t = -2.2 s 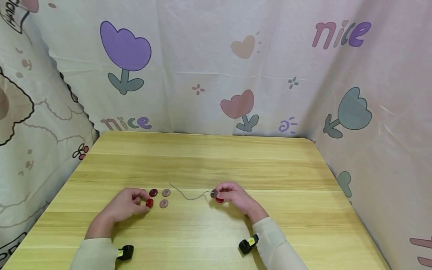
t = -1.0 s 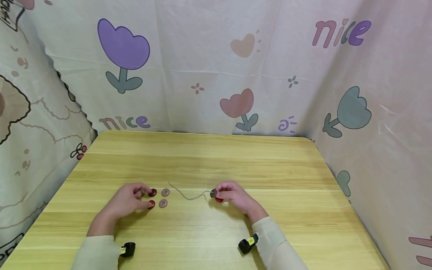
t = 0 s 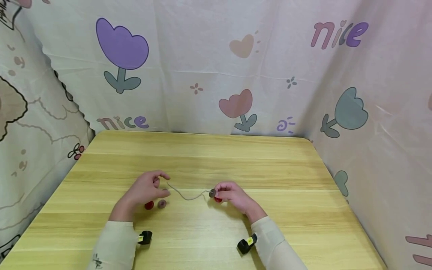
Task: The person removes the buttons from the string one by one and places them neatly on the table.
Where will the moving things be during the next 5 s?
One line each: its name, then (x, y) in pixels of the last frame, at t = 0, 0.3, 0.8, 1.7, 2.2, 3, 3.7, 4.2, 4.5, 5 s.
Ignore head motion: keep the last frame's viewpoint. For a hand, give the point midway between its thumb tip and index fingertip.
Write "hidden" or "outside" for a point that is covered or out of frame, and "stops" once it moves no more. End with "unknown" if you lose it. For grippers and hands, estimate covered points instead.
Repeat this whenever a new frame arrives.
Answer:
dark brown button: (212, 194) (212, 194) (212, 193) (211, 193) (212, 193) (212, 192) (204, 189) (197, 185) (192, 183) (185, 179)
thin grey string: (188, 200) (188, 200) (189, 199) (204, 191) (207, 192) (170, 186) (209, 191) (205, 189) (200, 187) (195, 184)
left hand: (164, 188) (171, 186) (187, 188) (203, 194) (202, 194) (209, 197) (200, 194) (193, 191) (188, 187) (181, 183)

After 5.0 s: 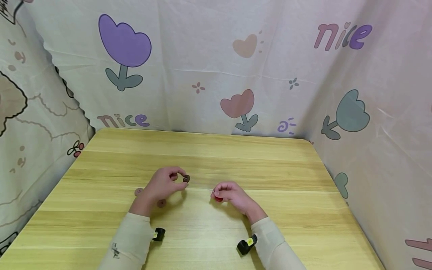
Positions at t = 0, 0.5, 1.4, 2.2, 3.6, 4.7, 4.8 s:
dark brown button: (186, 178) (179, 177) (166, 174) (156, 174) (138, 176) (133, 200) (134, 201)
thin grey string: (196, 184) (191, 183) (188, 183) (186, 182) (182, 186) (186, 194) (186, 194)
left hand: (182, 183) (175, 181) (161, 178) (151, 177) (133, 178) (127, 204) (128, 205)

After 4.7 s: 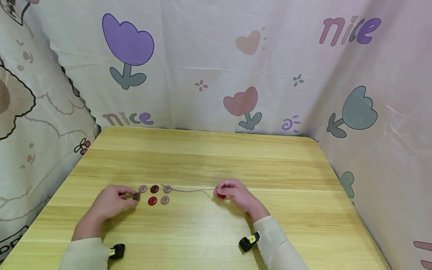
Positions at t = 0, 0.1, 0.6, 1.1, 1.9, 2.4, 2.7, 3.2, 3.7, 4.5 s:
thin grey string: (188, 191) (188, 191) (189, 191) (188, 191) (188, 191) (188, 191) (189, 191) (193, 191) (209, 188) (214, 189)
left hand: (131, 201) (132, 202) (133, 204) (133, 203) (150, 189) (168, 185) (177, 182) (188, 183) (201, 189) (208, 192)

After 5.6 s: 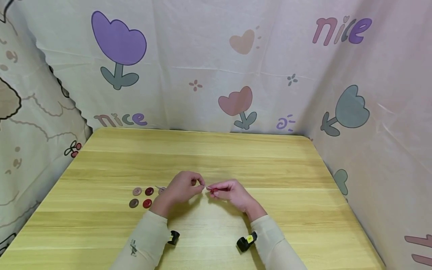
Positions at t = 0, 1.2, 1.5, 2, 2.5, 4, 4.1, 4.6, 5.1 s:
red button: (214, 191) (214, 188) (215, 188) (213, 187) (213, 189) (207, 188) (206, 188) (200, 186) (194, 184)

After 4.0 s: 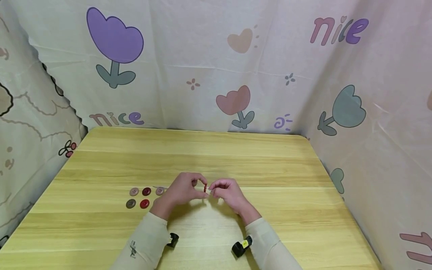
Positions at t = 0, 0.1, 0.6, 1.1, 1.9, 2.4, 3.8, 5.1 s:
red button: (205, 187) (204, 187) (198, 185) (192, 184) (182, 182) (175, 181) (153, 178) (136, 176)
thin grey string: (209, 189) (208, 189) (204, 188) (201, 186) (194, 185) (190, 185) (183, 184) (181, 184)
left hand: (203, 193) (201, 192) (195, 190) (189, 188) (178, 186) (171, 185) (150, 180) (133, 178)

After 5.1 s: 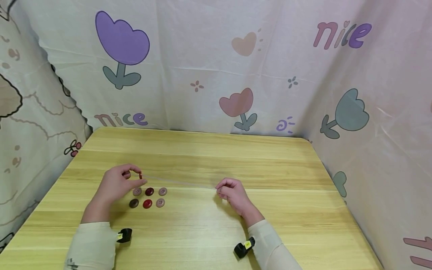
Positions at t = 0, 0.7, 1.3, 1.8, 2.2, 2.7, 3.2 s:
red button: (140, 176) (142, 187) (150, 206) (152, 214) (156, 215) stops
left hand: (137, 178) (139, 190) (147, 212) (148, 220) (152, 223) stops

